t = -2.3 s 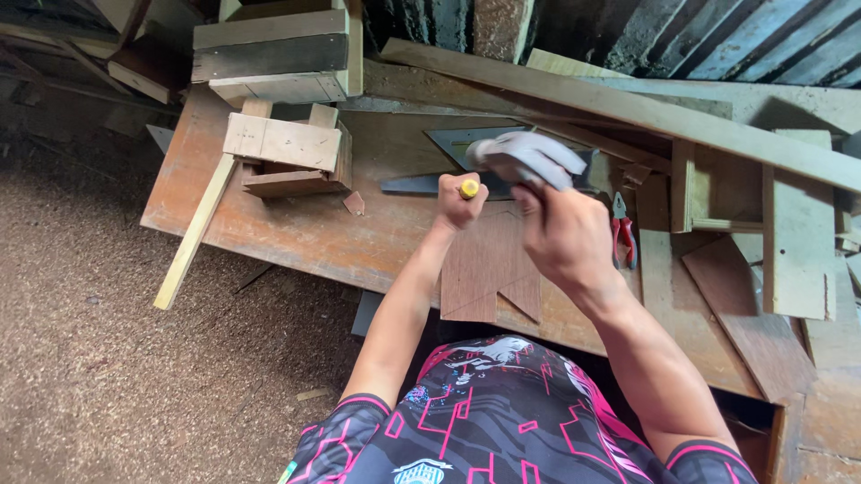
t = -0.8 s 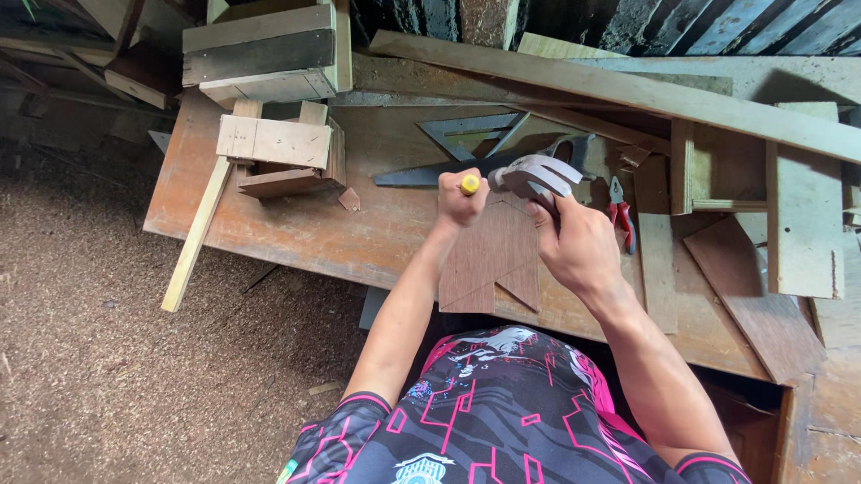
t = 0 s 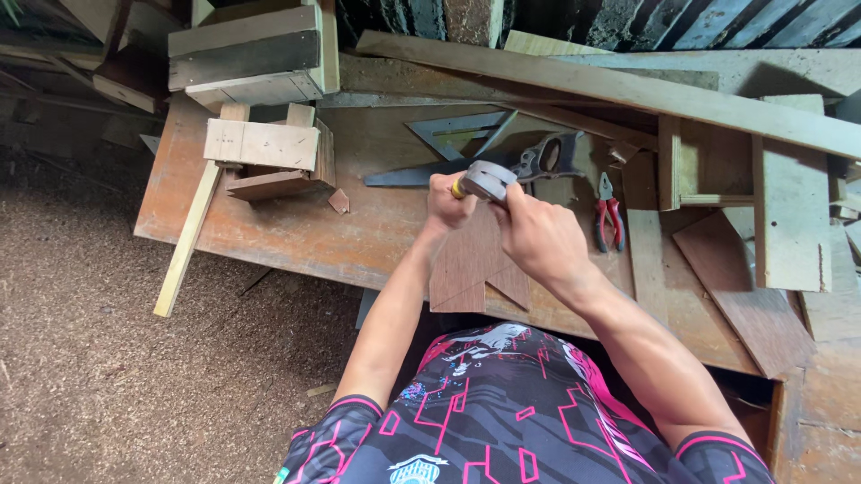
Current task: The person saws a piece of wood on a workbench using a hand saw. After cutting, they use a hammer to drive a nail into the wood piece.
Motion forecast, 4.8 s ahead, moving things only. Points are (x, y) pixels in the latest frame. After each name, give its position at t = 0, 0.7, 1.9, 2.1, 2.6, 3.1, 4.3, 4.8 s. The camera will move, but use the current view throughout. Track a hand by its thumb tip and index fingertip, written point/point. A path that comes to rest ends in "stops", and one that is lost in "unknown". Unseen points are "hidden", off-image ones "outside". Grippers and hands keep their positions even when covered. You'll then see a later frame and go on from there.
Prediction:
steel claw hammer: (490, 183) (502, 180) (521, 186) (521, 187) (521, 185) (538, 177) (547, 177) (557, 184)
yellow-handled chisel: (459, 190) (454, 190) (442, 180) (449, 181) (460, 187) (463, 188) (428, 176) (458, 179)
left hand: (477, 182)/(471, 192) (472, 186)/(467, 193) (458, 172)/(451, 189) (464, 174)/(455, 190) (475, 182)/(476, 186) (480, 182)/(471, 191) (448, 168)/(441, 186) (471, 172)/(459, 189)
right hand: (496, 203)/(507, 192) (504, 211)/(512, 194) (524, 214)/(534, 209) (521, 215)/(531, 208) (515, 211)/(522, 198) (525, 205)/(530, 185) (545, 204)/(558, 199) (536, 209)/(542, 198)

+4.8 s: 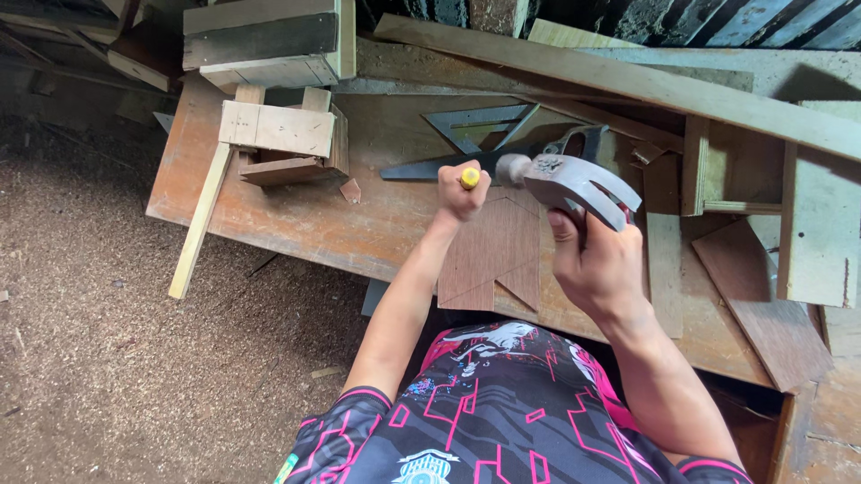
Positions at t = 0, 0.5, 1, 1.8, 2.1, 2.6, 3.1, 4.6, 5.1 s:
steel claw hammer: (573, 187) (537, 160) (528, 167) (541, 170) (544, 170) (531, 164) (534, 169) (533, 169) (528, 164)
yellow-handled chisel: (470, 177) (464, 182) (472, 186) (445, 168) (470, 176) (477, 180) (474, 183) (455, 167) (454, 167)
left hand: (484, 171)/(470, 187) (482, 175)/(473, 187) (489, 179)/(480, 189) (463, 164)/(458, 182) (485, 170)/(472, 185) (491, 175)/(482, 189) (492, 178)/(480, 187) (469, 162)/(460, 178) (467, 164)/(458, 178)
right hand: (550, 212)/(556, 201) (525, 194)/(532, 176) (515, 200)/(526, 188) (541, 203)/(560, 199) (537, 202)/(548, 190) (525, 198)/(538, 186) (531, 204)/(543, 189) (532, 200)/(550, 193) (529, 197)/(542, 188)

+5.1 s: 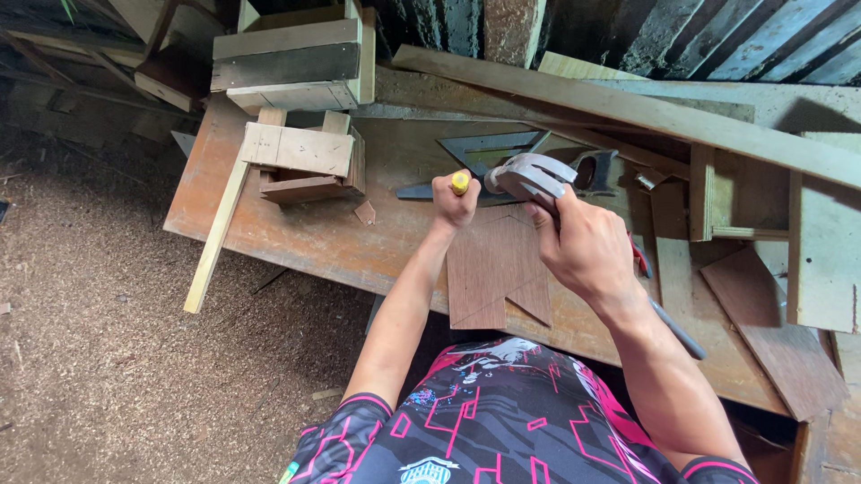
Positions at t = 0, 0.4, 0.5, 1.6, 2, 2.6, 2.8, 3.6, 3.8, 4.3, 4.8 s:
steel claw hammer: (534, 179) (479, 166) (486, 145) (514, 150) (520, 175) (528, 175) (519, 166) (483, 180) (479, 173) (504, 163) (539, 171)
left hand: (473, 180)/(464, 194) (477, 182)/(470, 192) (477, 180)/(466, 195) (484, 185)/(473, 195) (486, 180)/(479, 193) (473, 182)/(464, 196) (478, 185)/(467, 198) (481, 187)/(478, 193) (482, 188)/(481, 191) (477, 179)/(468, 191) (481, 178)/(471, 194)
right hand: (535, 210)/(548, 201) (496, 190)/(509, 183) (501, 179)/(519, 171) (502, 188)/(512, 181) (522, 203)/(542, 200) (531, 204)/(546, 203) (518, 197)/(533, 194) (487, 204)/(501, 193) (492, 205)/(512, 200) (507, 193)/(527, 192) (538, 198)/(559, 196)

